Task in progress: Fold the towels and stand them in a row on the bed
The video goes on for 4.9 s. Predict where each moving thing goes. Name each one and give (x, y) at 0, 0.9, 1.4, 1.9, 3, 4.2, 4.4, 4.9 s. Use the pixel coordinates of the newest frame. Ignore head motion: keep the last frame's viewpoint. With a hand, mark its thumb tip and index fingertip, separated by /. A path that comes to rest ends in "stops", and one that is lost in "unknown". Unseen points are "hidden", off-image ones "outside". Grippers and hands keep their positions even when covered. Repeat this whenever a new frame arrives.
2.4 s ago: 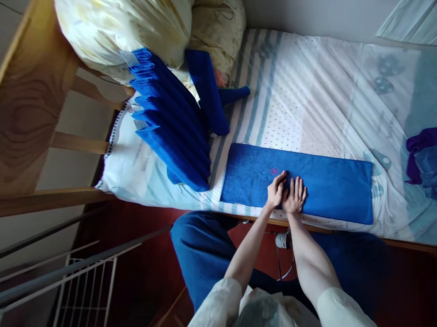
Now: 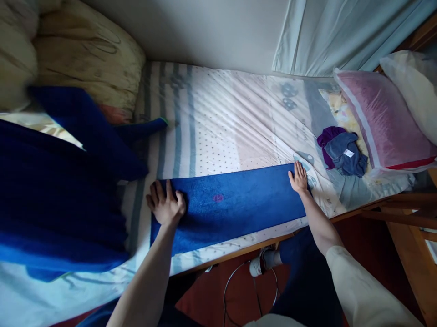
blue towel: (236, 203) (236, 203) (236, 203) (244, 205) (262, 268) hidden hidden outside
left hand: (179, 191)/(169, 178) (231, 213)/(234, 201) (245, 182)/(248, 171) (244, 173)/(246, 171) (254, 176)/(254, 168) unknown
right hand: (290, 172)/(295, 162) (272, 227)/(271, 222) (245, 227)/(244, 231) (248, 227)/(246, 228) (297, 253)/(293, 249) outside outside/(434, 315) (342, 250)/(333, 221)

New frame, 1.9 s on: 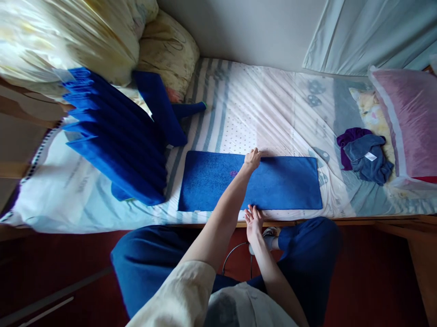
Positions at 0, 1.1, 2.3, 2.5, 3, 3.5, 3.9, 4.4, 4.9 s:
blue towel: (253, 183) (255, 220) outside hidden (245, 304) (252, 167) (252, 187) (253, 190) (252, 192)
left hand: (259, 158)/(261, 157) (263, 149)/(265, 143) unknown
right hand: (254, 204)/(252, 206) (290, 228)/(289, 227) outside/(405, 215) outside/(387, 263) (323, 213)/(323, 193) (308, 179)/(306, 172) (278, 216)/(279, 214) (277, 218)/(285, 217) (275, 203)/(286, 203)

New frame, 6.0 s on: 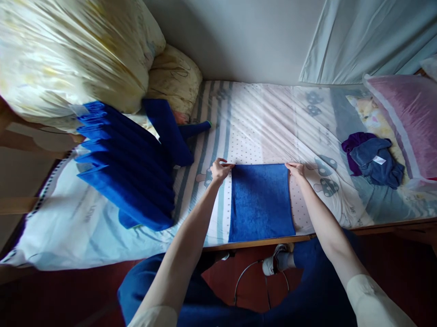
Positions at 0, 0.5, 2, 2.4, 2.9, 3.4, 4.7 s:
left hand: (232, 165)/(227, 162) (246, 180)/(241, 168) (232, 233)/(232, 233) (228, 241)/(230, 236) (230, 234)/(231, 230) (230, 225)/(231, 223) (229, 224)/(229, 223)
right hand: (284, 162)/(285, 163) (273, 180)/(276, 168) (292, 229)/(296, 230) (293, 233)/(290, 231) (289, 228)/(289, 225) (287, 219)/(287, 216) (288, 215)/(289, 214)

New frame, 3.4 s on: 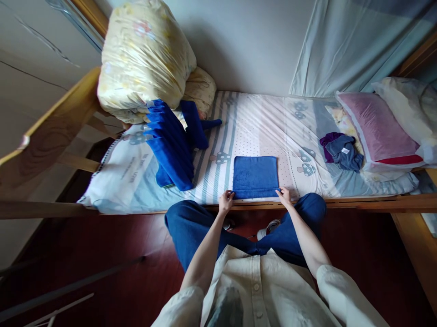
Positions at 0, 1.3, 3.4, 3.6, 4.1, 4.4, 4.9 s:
left hand: (233, 192)/(233, 192) (232, 193)/(231, 194) (235, 194)/(233, 193) (233, 191)/(233, 193) (232, 190)/(232, 192) (231, 190)/(231, 190) (243, 200)/(244, 190)
right hand: (275, 189)/(276, 189) (277, 190)/(278, 190) (274, 190)/(275, 190) (275, 189)/(276, 190) (275, 188)/(276, 188) (277, 188)/(277, 187) (270, 197)/(266, 190)

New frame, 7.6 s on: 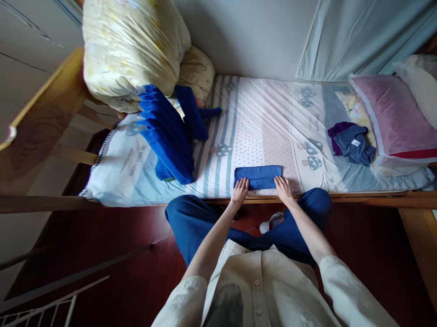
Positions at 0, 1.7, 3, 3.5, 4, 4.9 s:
blue towel: (258, 177) (258, 179) (214, 142) (197, 123) stops
left hand: (244, 190)/(249, 179) (236, 175)/(234, 177) (225, 163)/(218, 156) (205, 146)/(196, 138) (205, 147)/(194, 137) (260, 196)/(263, 187)
right hand: (278, 186)/(272, 177) (276, 175)/(278, 177) (200, 140)/(206, 133) (180, 120)/(186, 113) unknown

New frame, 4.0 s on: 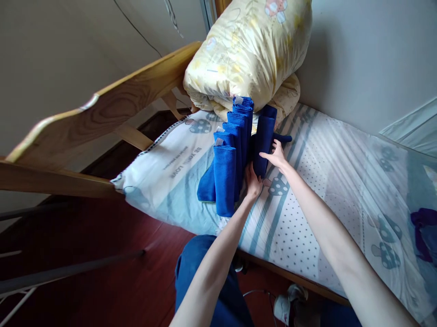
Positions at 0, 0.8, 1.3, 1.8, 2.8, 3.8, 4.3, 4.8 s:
gray towel with white tag: (431, 243) (431, 243) (431, 243) outside outside outside outside outside
left hand: (259, 176)/(253, 161) (300, 269)/(305, 255) (294, 255)/(295, 247) (296, 256)/(299, 247) outside unknown

